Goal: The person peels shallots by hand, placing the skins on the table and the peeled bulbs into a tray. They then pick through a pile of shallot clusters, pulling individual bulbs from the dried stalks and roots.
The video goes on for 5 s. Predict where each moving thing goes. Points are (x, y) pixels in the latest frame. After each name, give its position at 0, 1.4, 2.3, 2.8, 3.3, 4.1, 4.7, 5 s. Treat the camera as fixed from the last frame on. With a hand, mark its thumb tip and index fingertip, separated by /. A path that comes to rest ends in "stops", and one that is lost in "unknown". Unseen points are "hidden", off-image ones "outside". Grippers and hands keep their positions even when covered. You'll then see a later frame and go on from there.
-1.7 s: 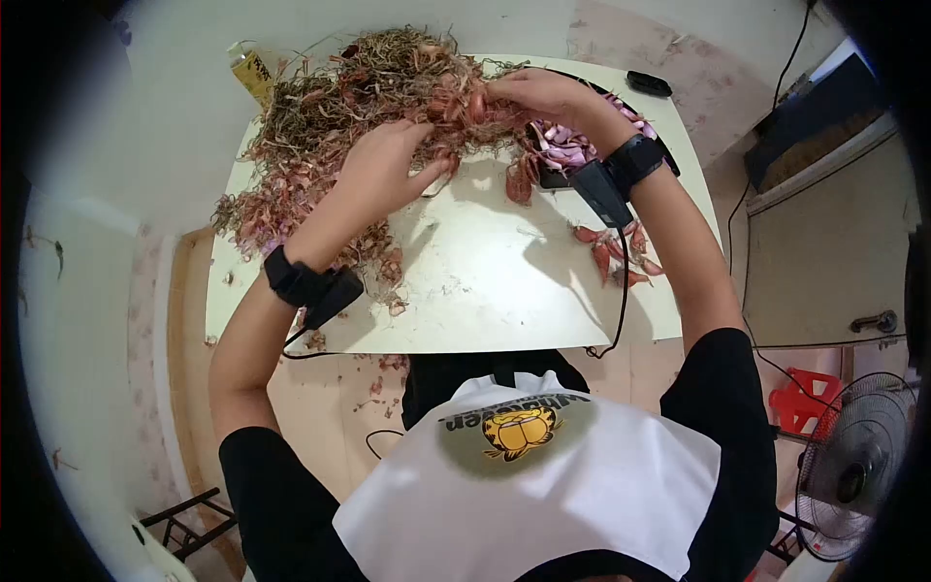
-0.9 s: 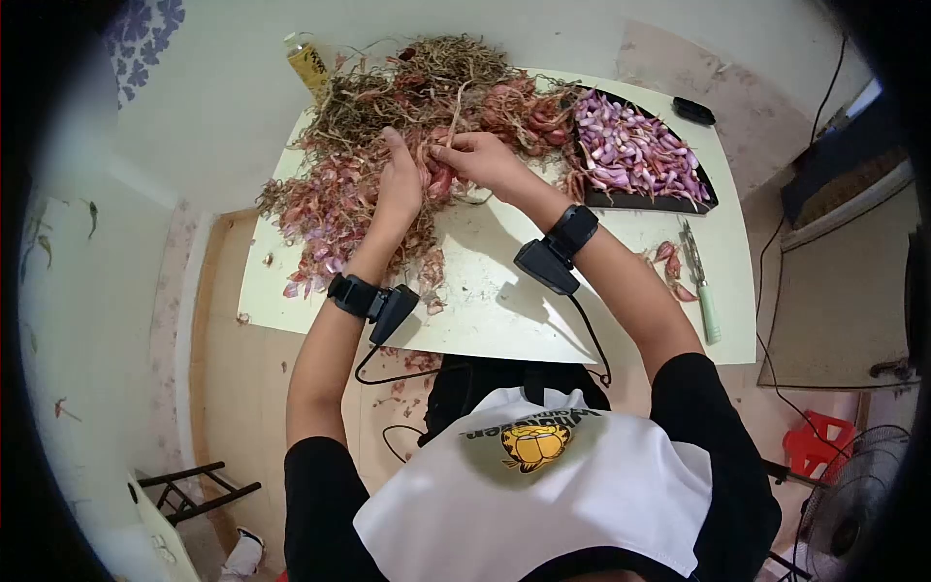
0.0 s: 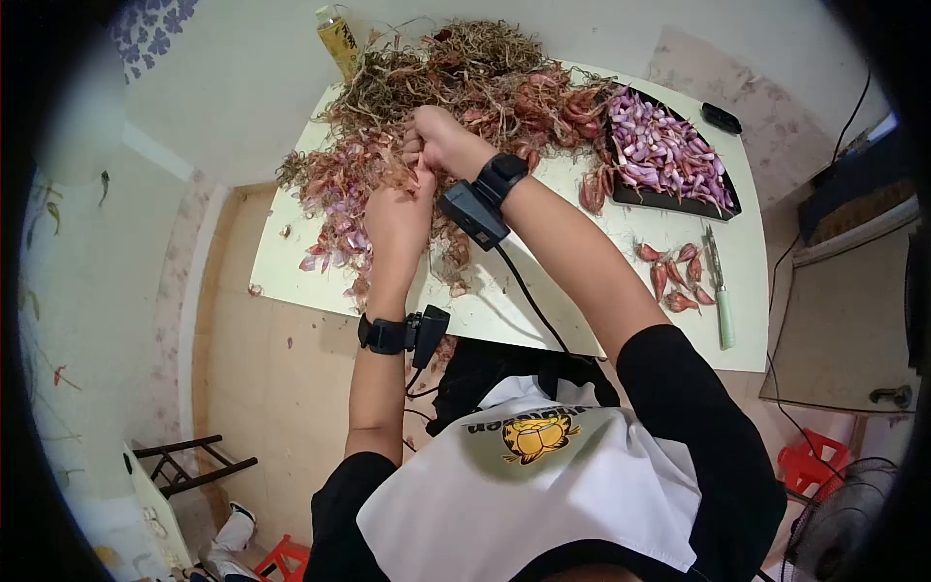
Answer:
shallot cluster with dried stalks: (407, 169) (416, 186) (409, 143) (411, 164) (432, 169) (400, 190) (434, 192) (441, 183)
left hand: (424, 173)/(412, 182) (412, 159)/(423, 188) (384, 133)/(378, 133) (393, 149)/(403, 165) (415, 162)/(415, 181) (382, 170)/(405, 176) (420, 171)/(441, 168) (429, 174)/(443, 179)
right hand: (409, 125)/(410, 122) (373, 95)/(402, 57) (404, 130)/(397, 140) (422, 130)/(428, 150) (438, 110)/(432, 142) (403, 167)/(406, 167) (441, 196)/(453, 196) (443, 171)/(446, 189)

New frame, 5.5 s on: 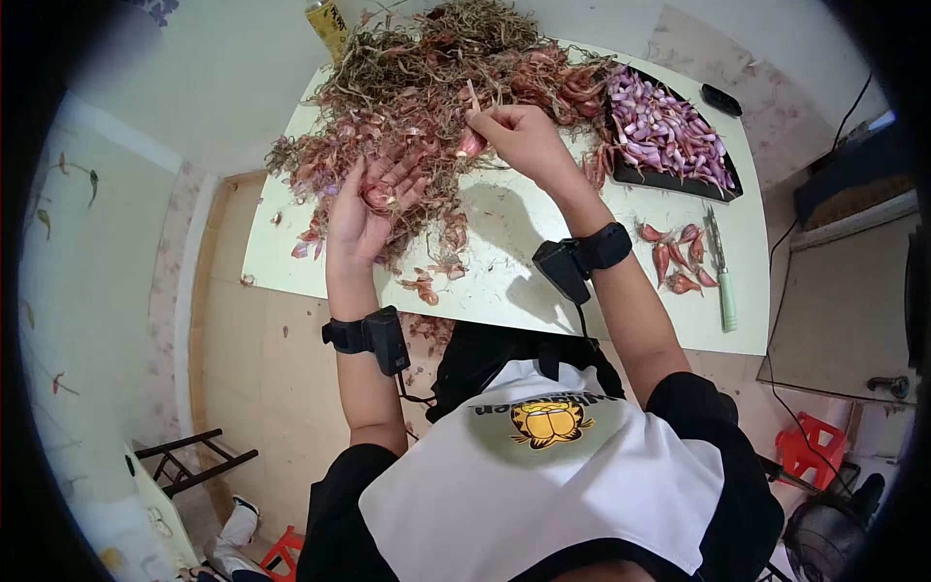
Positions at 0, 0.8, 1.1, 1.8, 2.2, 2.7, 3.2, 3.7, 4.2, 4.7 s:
shallot cluster with dried stalks: (471, 140) (437, 158) (430, 162) (443, 138) (407, 164) (426, 155) (430, 174) (434, 180) (669, 242) (692, 242)
left hand: (357, 157)/(395, 145) (423, 176)/(412, 162) (411, 182)/(397, 167) (332, 189)/(322, 178) (392, 183)/(391, 169) (352, 161)/(391, 166) (403, 161)/(407, 158) (341, 167)/(355, 169) (639, 207)/(629, 196) (617, 174)/(594, 166)
right hand: (469, 114)/(467, 141) (434, 160)/(453, 171) (439, 161)/(457, 165) (418, 153)/(460, 153) (409, 172)/(423, 178) (415, 168)/(417, 169) (425, 172)/(431, 189) (430, 148)/(434, 171) (671, 229)/(676, 221) (699, 246)/(703, 242)

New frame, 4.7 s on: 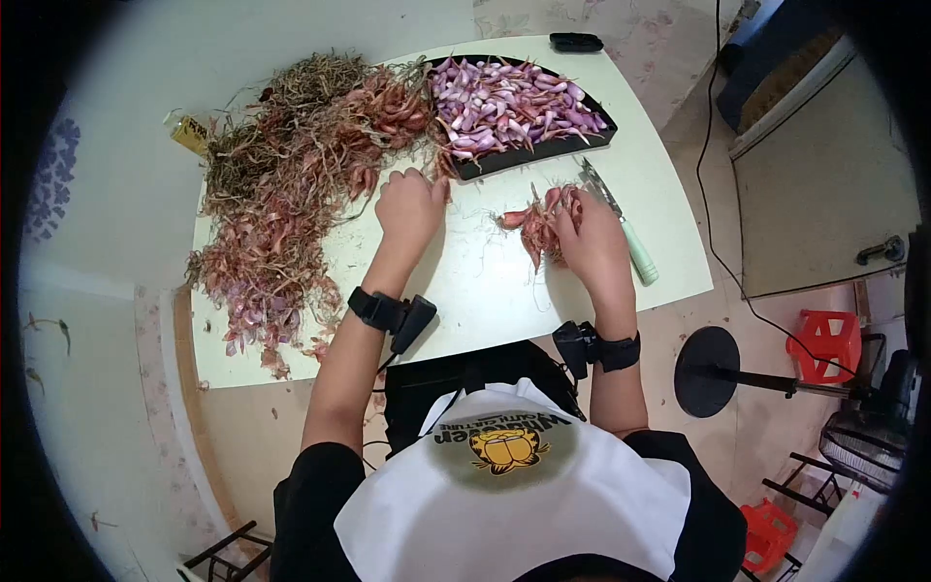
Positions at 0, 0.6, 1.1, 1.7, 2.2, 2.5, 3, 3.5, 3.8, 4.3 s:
small reddish shallot cluster: (431, 180) (311, 209) (248, 283) (260, 277) (253, 275) (256, 299) (253, 274) (276, 283) (275, 267) (282, 280)
left hand: (447, 178)/(425, 180) (299, 234)/(298, 234) (241, 289)/(248, 293) (251, 265)/(270, 276) (240, 275)/(256, 279) (246, 293)/(270, 300) (257, 271)/(254, 270) (276, 274)/(276, 266) (279, 262)/(271, 249) (257, 261)/(281, 261)
right hand: (560, 212)/(571, 204) (296, 232)/(311, 195) (230, 200)/(242, 215) (247, 182)/(266, 193) (238, 246)/(242, 250) (231, 200)/(254, 198) (238, 284)/(239, 271) (248, 194)/(268, 182) (263, 257)/(274, 249) (291, 221)/(298, 230)

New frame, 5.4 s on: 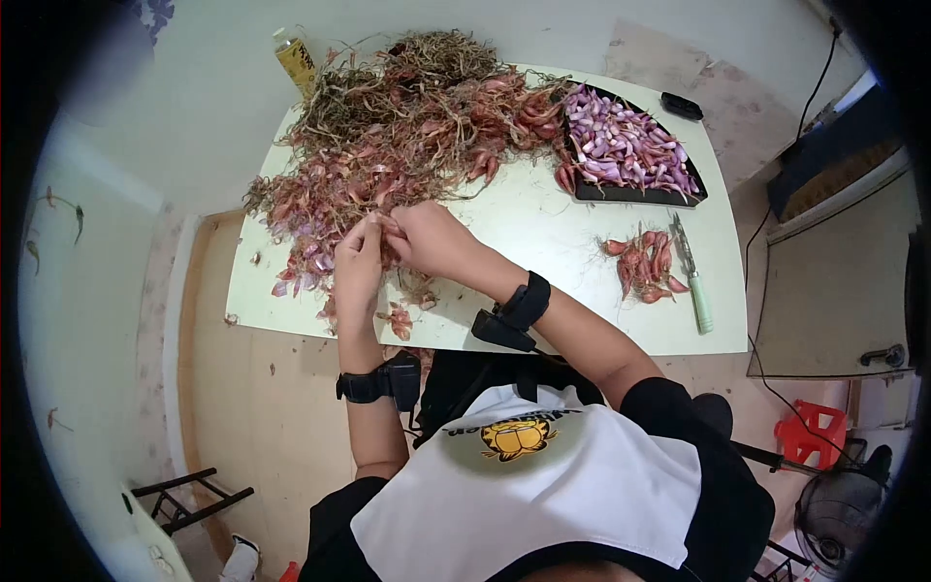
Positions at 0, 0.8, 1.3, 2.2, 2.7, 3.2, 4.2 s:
small reddish shallot cluster: (387, 236) (400, 195) (368, 211) (519, 224) (594, 231) stops
left hand: (370, 217)/(389, 228) (351, 225)/(345, 211) (348, 200)/(361, 203) (544, 209)/(532, 218) (593, 150)/(591, 135) (474, 90)/(479, 85) (404, 38)/(396, 58)
right hand: (392, 240)/(403, 237) (379, 206)/(395, 201) (368, 216)/(382, 217) (360, 260)/(353, 231) (440, 224)/(436, 200) (480, 213)/(481, 192) (440, 94)/(440, 104)

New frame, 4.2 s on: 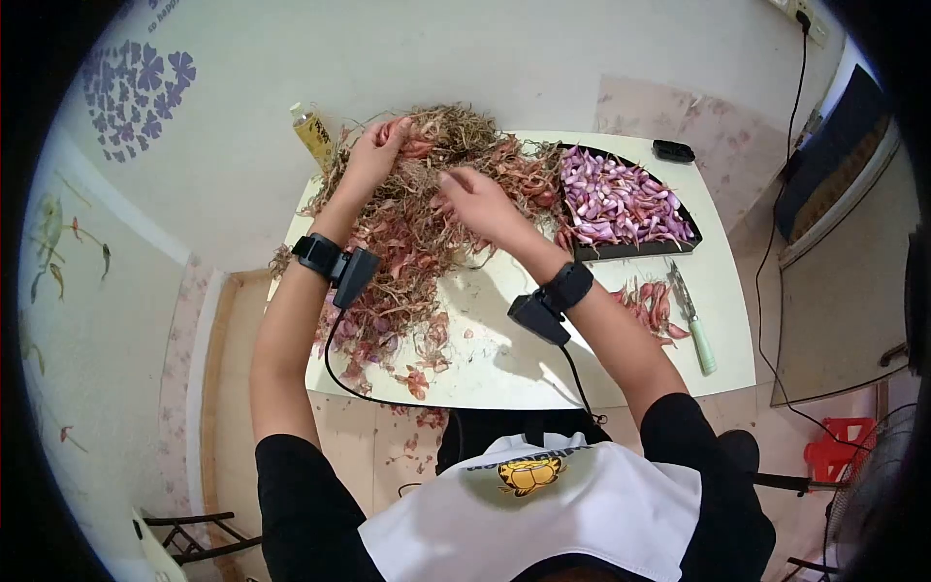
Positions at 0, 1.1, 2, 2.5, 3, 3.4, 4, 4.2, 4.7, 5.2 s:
shallot cluster with long stems: (412, 147) (334, 292) (400, 253) (394, 265) (377, 287) (375, 276) (400, 291) (389, 300) (388, 293) (392, 309)
left hand: (405, 122)/(401, 140) (341, 278)/(337, 280) (265, 288)/(270, 282) (378, 263)/(374, 265) (366, 281)/(376, 275) (366, 274)/(375, 289) (397, 288)/(407, 308) (380, 292)/(393, 303) (386, 291)/(393, 308) (398, 296)/(394, 305)
right hand: (439, 178)/(441, 184) (379, 194)/(404, 201) (414, 244)/(406, 239) (404, 262)/(398, 267) (411, 243)/(420, 258) (381, 271)/(382, 264) (381, 249)/(397, 273) (383, 255)/(390, 263) (387, 270)/(389, 264) (374, 281)/(384, 293)

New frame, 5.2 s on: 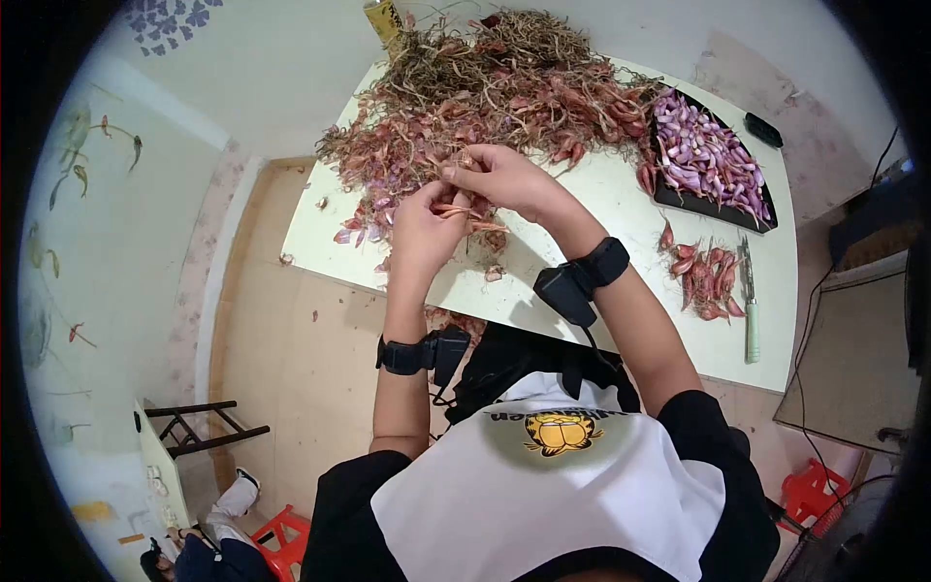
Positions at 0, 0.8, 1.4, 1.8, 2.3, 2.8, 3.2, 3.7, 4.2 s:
shallot cluster with long stems: (458, 201) (477, 184) (468, 187) (481, 164) (652, 189) hidden hidden hidden hidden
shallot with papery skin and roots: hidden hidden hidden hidden hidden (513, 177) (485, 172) (636, 104) (495, 137)
left hand: (469, 187)/(460, 197) (481, 180)/(481, 204) (476, 188)/(476, 206) (472, 183)/(468, 177) (492, 165)/(500, 182) (494, 132)/(520, 169) (330, 174)/(360, 156) (318, 175)/(346, 151) (376, 102)/(396, 105)
right hand: (444, 166)/(451, 182) (476, 139)/(469, 153) (485, 128)/(479, 156) (500, 122)/(474, 132) (648, 189)/(650, 182) (537, 198)/(559, 170) (505, 156)/(488, 168) (656, 105)/(633, 98) (517, 118)/(493, 126)

